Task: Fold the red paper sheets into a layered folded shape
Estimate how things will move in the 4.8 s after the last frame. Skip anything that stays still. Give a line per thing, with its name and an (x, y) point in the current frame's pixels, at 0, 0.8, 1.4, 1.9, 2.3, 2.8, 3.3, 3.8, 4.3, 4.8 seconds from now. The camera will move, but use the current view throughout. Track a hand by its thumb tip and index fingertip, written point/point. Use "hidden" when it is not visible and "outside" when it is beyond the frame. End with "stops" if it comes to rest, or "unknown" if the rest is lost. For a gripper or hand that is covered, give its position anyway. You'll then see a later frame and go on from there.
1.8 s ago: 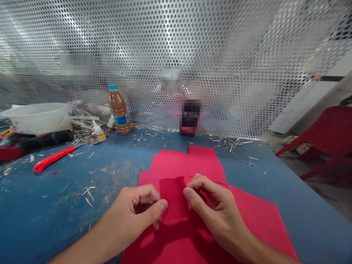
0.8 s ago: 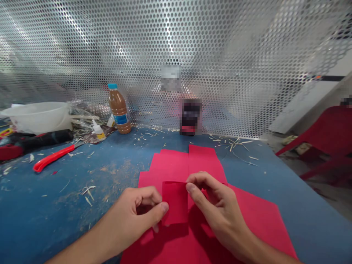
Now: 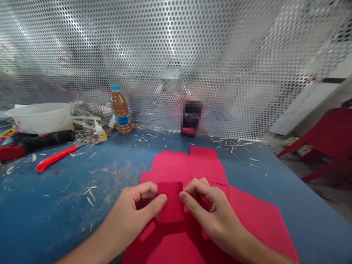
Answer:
small red paper sheet: (171, 201) (161, 187) (167, 203) (163, 209) (167, 221) (168, 220) (164, 210) (164, 216) (163, 221) (164, 222)
left hand: (166, 195)/(155, 209) (159, 183)/(144, 197) (161, 196)/(161, 184) (150, 211)/(165, 200) (153, 225)/(179, 217) (150, 229)/(170, 226) (143, 215)/(155, 216) (142, 223)/(169, 220) (147, 229)/(166, 228) (146, 227)/(168, 228)
right hand: (180, 191)/(186, 206) (177, 192)/(179, 202) (182, 208)/(187, 216) (179, 212)/(176, 221) (181, 226)/(180, 241) (183, 223)/(183, 243) (183, 218)/(178, 231) (181, 217)/(182, 235) (181, 225)/(185, 245) (181, 220)/(185, 240)

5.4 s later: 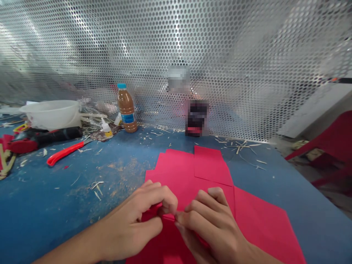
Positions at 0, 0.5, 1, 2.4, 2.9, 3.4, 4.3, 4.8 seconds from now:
small red paper sheet: (168, 217) (168, 213) (172, 204) (181, 215) (181, 206) (180, 211) (175, 191) (177, 196)
left hand: (153, 218)/(170, 222) (148, 212)/(161, 213) (142, 181)/(150, 179) (174, 223)/(170, 232) (167, 219)/(165, 225) (170, 220)/(163, 227) (169, 201)/(169, 180) (168, 186)/(169, 180)
right hand: (187, 219)/(185, 235) (186, 218)/(183, 230) (192, 204)/(188, 215) (199, 220)/(201, 237) (203, 207)/(207, 220) (203, 213)/(202, 236) (180, 192)/(193, 208) (181, 196)/(198, 210)

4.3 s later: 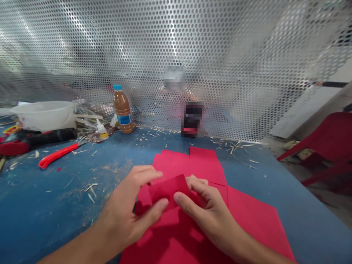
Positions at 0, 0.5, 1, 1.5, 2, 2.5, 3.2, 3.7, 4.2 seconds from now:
small red paper sheet: (169, 191) (171, 196) (172, 191) (167, 193) (170, 198) (168, 199) (169, 198) (170, 191) (175, 200)
left hand: (163, 201)/(163, 180) (162, 187)/(163, 180) (157, 191)/(164, 185) (158, 193)/(166, 193) (161, 193)/(165, 200) (161, 192)/(155, 201) (158, 189)/(157, 198) (154, 179)/(154, 182) (167, 207)/(174, 187)
right hand: (174, 192)/(187, 208) (175, 196)/(192, 209) (176, 192)/(173, 194) (180, 193)/(187, 172) (175, 193)/(182, 201) (177, 191)/(186, 204) (178, 192)/(188, 203) (180, 189)/(185, 200) (176, 196)/(200, 206)

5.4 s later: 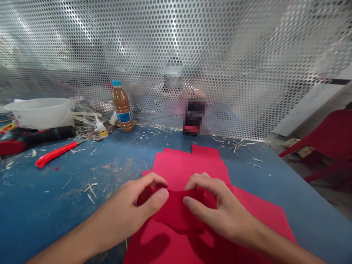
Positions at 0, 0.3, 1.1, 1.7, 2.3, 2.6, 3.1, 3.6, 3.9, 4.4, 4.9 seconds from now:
small red paper sheet: (176, 208) (174, 210) (177, 222) (177, 222) (180, 200) (182, 189) stops
small red paper square: hidden hidden hidden hidden (152, 201) (154, 190) (156, 191) (154, 193) (149, 195) (146, 196) (128, 157)
left hand: (166, 193)/(167, 193) (166, 202)/(166, 209) (171, 211)/(173, 222) (172, 208)/(175, 216) (154, 182)/(160, 174) (153, 194)/(164, 188) (155, 198)/(164, 191) (154, 203)/(160, 190) (149, 205)/(153, 196) (143, 199)/(150, 195) (127, 163)/(132, 160)
right hand: (186, 197)/(192, 205) (180, 205)/(182, 209) (181, 210)/(183, 222) (180, 210)/(181, 218) (178, 202)/(169, 190) (178, 200)/(172, 183) (180, 200)/(171, 183) (182, 201)/(172, 183) stops

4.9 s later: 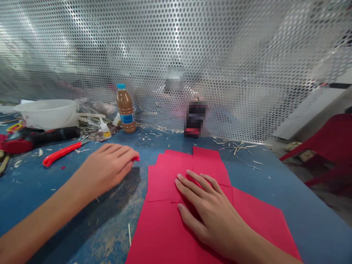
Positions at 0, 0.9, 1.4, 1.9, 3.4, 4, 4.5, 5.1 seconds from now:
small red paper sheet: (185, 189) (185, 197) (185, 199) (180, 203) stops
small red paper square: (134, 158) hidden hidden (82, 153) stops
left hand: (131, 164)/(135, 160) (125, 166)/(126, 154) (102, 152)/(108, 153) (169, 199)/(162, 202) (177, 205)/(171, 212) (176, 200)/(168, 211) stops
right hand: (183, 203)/(173, 183) (191, 203)/(178, 199) (189, 201)/(176, 195) (182, 199)/(177, 173) (183, 198)/(186, 185) (178, 198)/(185, 210) (181, 195)/(188, 209) (181, 196)/(190, 209)

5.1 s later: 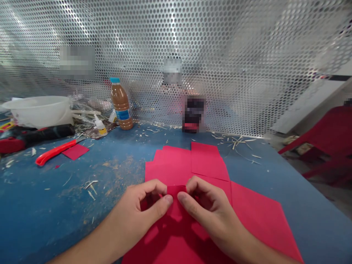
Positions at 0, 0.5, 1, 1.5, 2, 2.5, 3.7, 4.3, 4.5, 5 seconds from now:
left hand: (171, 197)/(166, 207) (172, 198)/(167, 208) (172, 198)/(167, 208) (172, 200)/(164, 210) (172, 198)/(168, 208) (172, 197)/(163, 211) (166, 192)/(159, 206) (166, 194)/(160, 208) stops
right hand: (179, 192)/(187, 206) (179, 193)/(188, 205) (180, 192)/(188, 206) (180, 193)/(188, 208) (178, 196)/(187, 210) (182, 190)/(184, 199) (181, 184)/(185, 200) (182, 188)/(184, 200) (180, 189)/(183, 199) (178, 192)/(183, 203)

